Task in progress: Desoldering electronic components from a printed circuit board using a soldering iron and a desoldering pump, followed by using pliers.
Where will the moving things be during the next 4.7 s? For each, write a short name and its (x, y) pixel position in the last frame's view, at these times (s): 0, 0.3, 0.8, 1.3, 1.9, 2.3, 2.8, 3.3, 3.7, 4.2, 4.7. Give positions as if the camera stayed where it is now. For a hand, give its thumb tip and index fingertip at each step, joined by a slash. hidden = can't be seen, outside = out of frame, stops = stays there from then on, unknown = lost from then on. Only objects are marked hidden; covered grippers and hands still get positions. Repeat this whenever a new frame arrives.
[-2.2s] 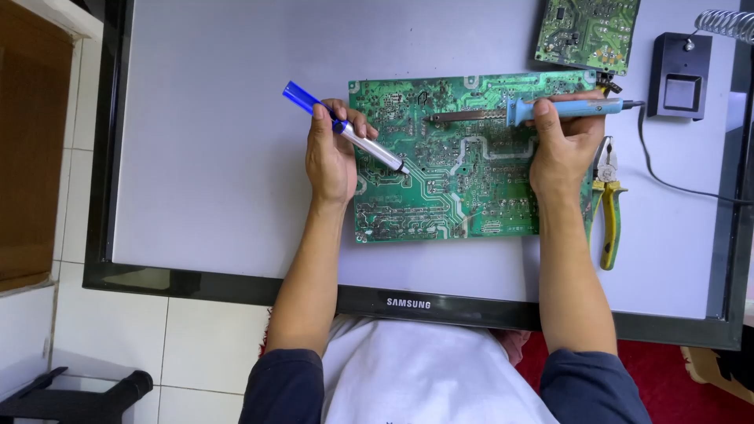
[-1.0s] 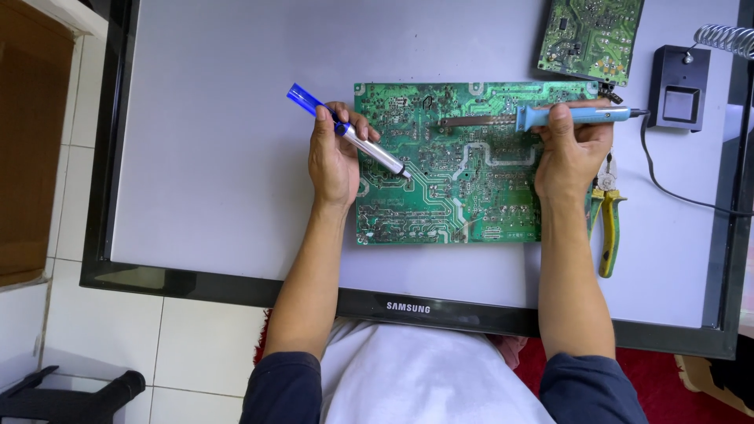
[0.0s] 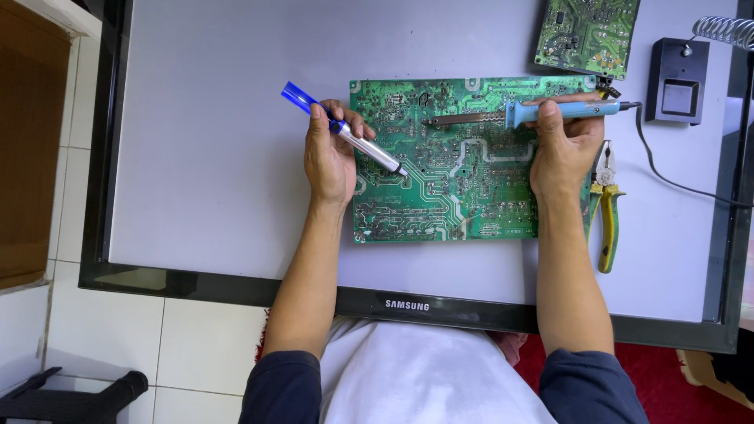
light blue soldering iron: (525, 113) (527, 114) (527, 118) (526, 117) (525, 122) (526, 138) (511, 108) (527, 99) (510, 58) (453, 32) (401, 40)
right hand: (548, 100)/(559, 101) (549, 100)/(560, 100) (549, 110)/(559, 104) (547, 106)/(557, 102) (543, 115)/(557, 110) (534, 142)/(552, 131) (499, 109)/(514, 95) (539, 77)/(557, 81) (519, 29)/(541, 23) outside (382, 13)/(402, 17)

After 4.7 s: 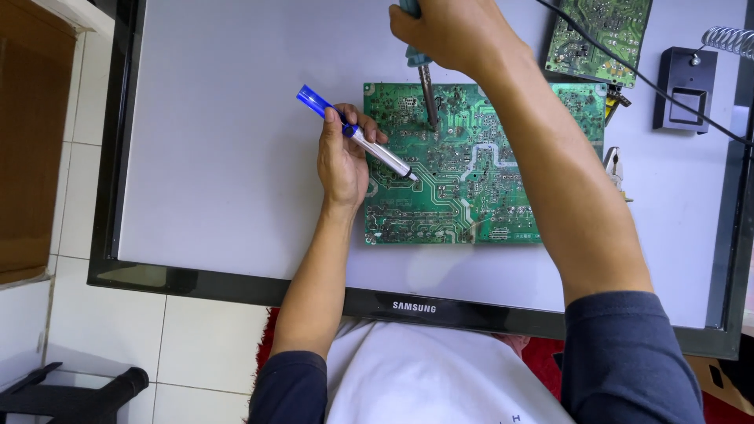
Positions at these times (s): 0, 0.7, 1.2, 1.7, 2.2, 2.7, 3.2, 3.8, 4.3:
blue and silver desoldering pump: (358, 135) (355, 135) (357, 134) (352, 132) (425, 90) (445, 103) (391, 141) (416, 130) (389, 139)
light blue soldering iron: (417, 41) (419, 64) (500, 96) (541, 139) (549, 144) (548, 144) (541, 138) stops
left hand: (328, 112)/(356, 122) (325, 112)/(351, 121) (325, 112)/(352, 121) (317, 111)/(346, 115) (424, 78)/(442, 89) (471, 108)/(468, 92) (343, 125)/(395, 147) (417, 128)/(434, 135) (383, 133)/(403, 140)
right hand: (399, 14)/(419, 19) (405, 74)/(420, 53) (472, 98)/(498, 80) (566, 131)/(579, 134) (577, 137)/(588, 140) (577, 139)/(589, 141) (569, 130)/(580, 130) (594, 133)/(569, 130) (596, 136)/(571, 128)

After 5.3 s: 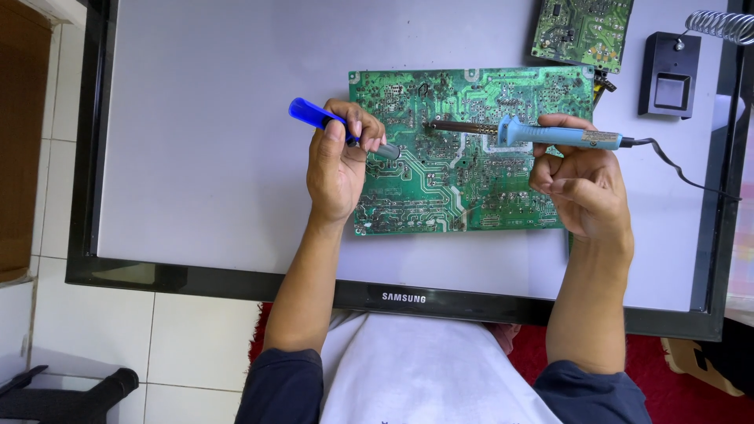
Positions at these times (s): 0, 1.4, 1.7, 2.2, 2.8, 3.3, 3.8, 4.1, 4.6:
blue and silver desoldering pump: (350, 133) (326, 124) (319, 119) (317, 120) (331, 125) (335, 125) (334, 125) (334, 132) (332, 131)
light blue soldering iron: (523, 133) (528, 97) (528, 102) (529, 108) (527, 134) (540, 143) (541, 159) (542, 148) (525, 88)
left hand: (339, 123)/(355, 135) (302, 106)/(326, 117) (284, 101)/(307, 109) (284, 101)/(307, 110) (300, 97)/(315, 105) (302, 96)/(317, 106) (302, 96)/(316, 105) (303, 100)/(313, 111) (300, 104)/(311, 111)
right hand: (556, 185)/(545, 124) (560, 69)/(567, 75) (558, 82)/(567, 86) (560, 101)/(567, 96) (555, 146)/(564, 133) (568, 153)/(568, 136) (568, 172)/(573, 159) (573, 157)/(573, 145) (562, 72)/(568, 67)

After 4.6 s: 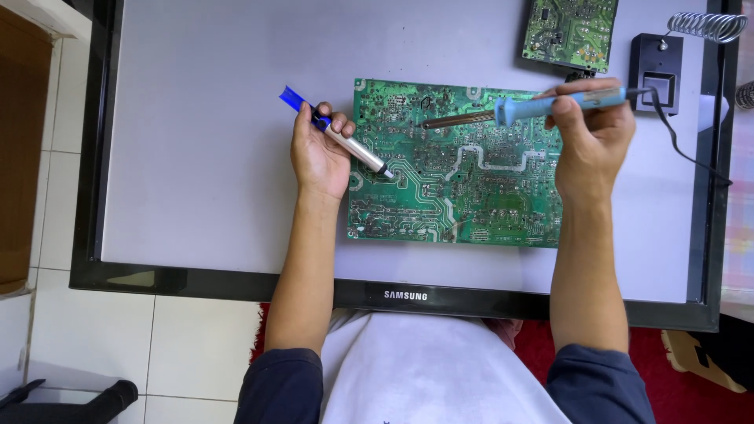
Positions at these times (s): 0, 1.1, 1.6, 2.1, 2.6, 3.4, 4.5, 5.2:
light blue soldering iron: (523, 110) (514, 128) (508, 147) (508, 142) (511, 138) (510, 145) (508, 145) (499, 155)
right hand: (558, 98)/(565, 93) (549, 125)/(560, 117) (541, 155)/(555, 146) (535, 137)/(552, 139) (543, 135)/(556, 135) (546, 141)/(558, 136) (534, 126)/(526, 148) (507, 141)/(511, 161)

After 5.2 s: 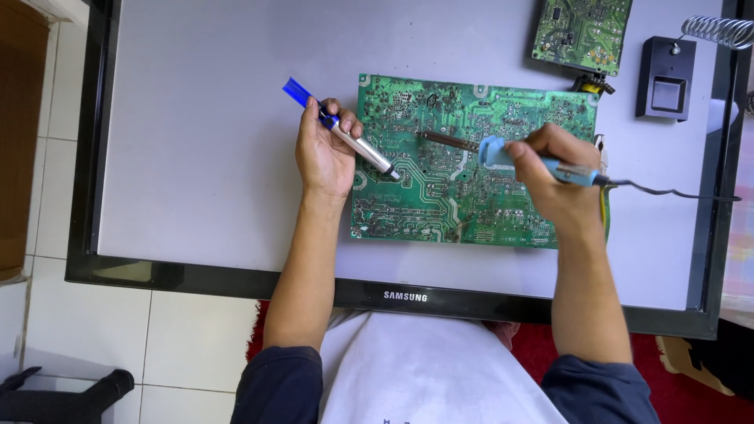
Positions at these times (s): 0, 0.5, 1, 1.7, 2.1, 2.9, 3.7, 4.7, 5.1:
blue and silver desoldering pump: (341, 131) (340, 131) (341, 131) (340, 131) (339, 133) (340, 132) (340, 131) (365, 99) (397, 103)
light blue soldering iron: (505, 157) (496, 143) (519, 130) (516, 115) (491, 86) (429, 70) (515, 97) (513, 144) (525, 150)
left hand: (309, 98)/(328, 106) (309, 98)/(329, 108) (307, 98)/(328, 108) (312, 99)/(328, 110) (310, 102)/(328, 111) (312, 103)/(329, 114) (313, 102)/(331, 113) (355, 84)/(379, 93) (392, 86)/(410, 97)
right hand: (513, 143)/(517, 163) (508, 123)/(508, 146) (547, 103)/(545, 125) (540, 81)/(550, 113) (482, 49)/(516, 85) (419, 50)/(453, 55) (527, 64)/(545, 91) (535, 122)/(542, 148) (552, 127)/(552, 150)

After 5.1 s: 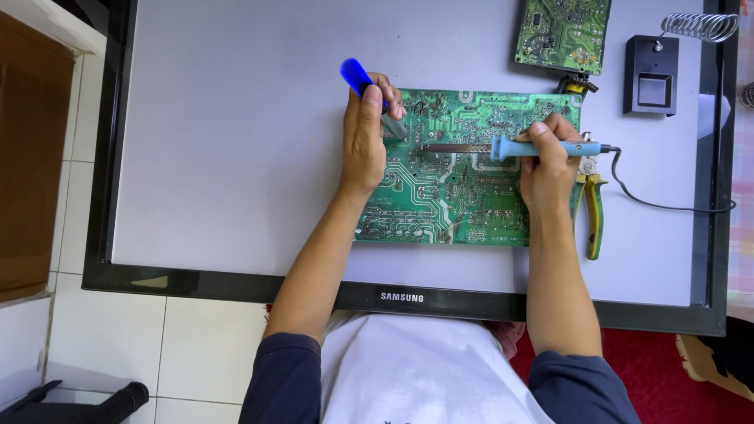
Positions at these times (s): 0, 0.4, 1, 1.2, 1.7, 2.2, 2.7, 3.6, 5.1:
blue and silver desoldering pump: (378, 106) (383, 116) (379, 117) (373, 117) (395, 113) (356, 104) (371, 139) (334, 126) (368, 110)
light blue soldering iron: (512, 148) (525, 152) (522, 155) (521, 155) (521, 158) (520, 152) (504, 153) (495, 161) (490, 169)
left hand: (372, 90)/(391, 100) (387, 114)/(400, 111) (377, 111)/(392, 111) (373, 112)/(388, 113) (411, 115)/(410, 108) (360, 89)/(363, 90) (358, 120)/(383, 150) (304, 107)/(330, 113) (358, 93)/(376, 102)
right hand: (537, 125)/(539, 147) (553, 131)/(553, 151) (548, 132)/(549, 152) (548, 134)/(549, 154) (547, 138)/(548, 157) (548, 131)/(546, 150) (531, 137)/(530, 154) (506, 153)/(511, 160) (495, 184)/(494, 179)

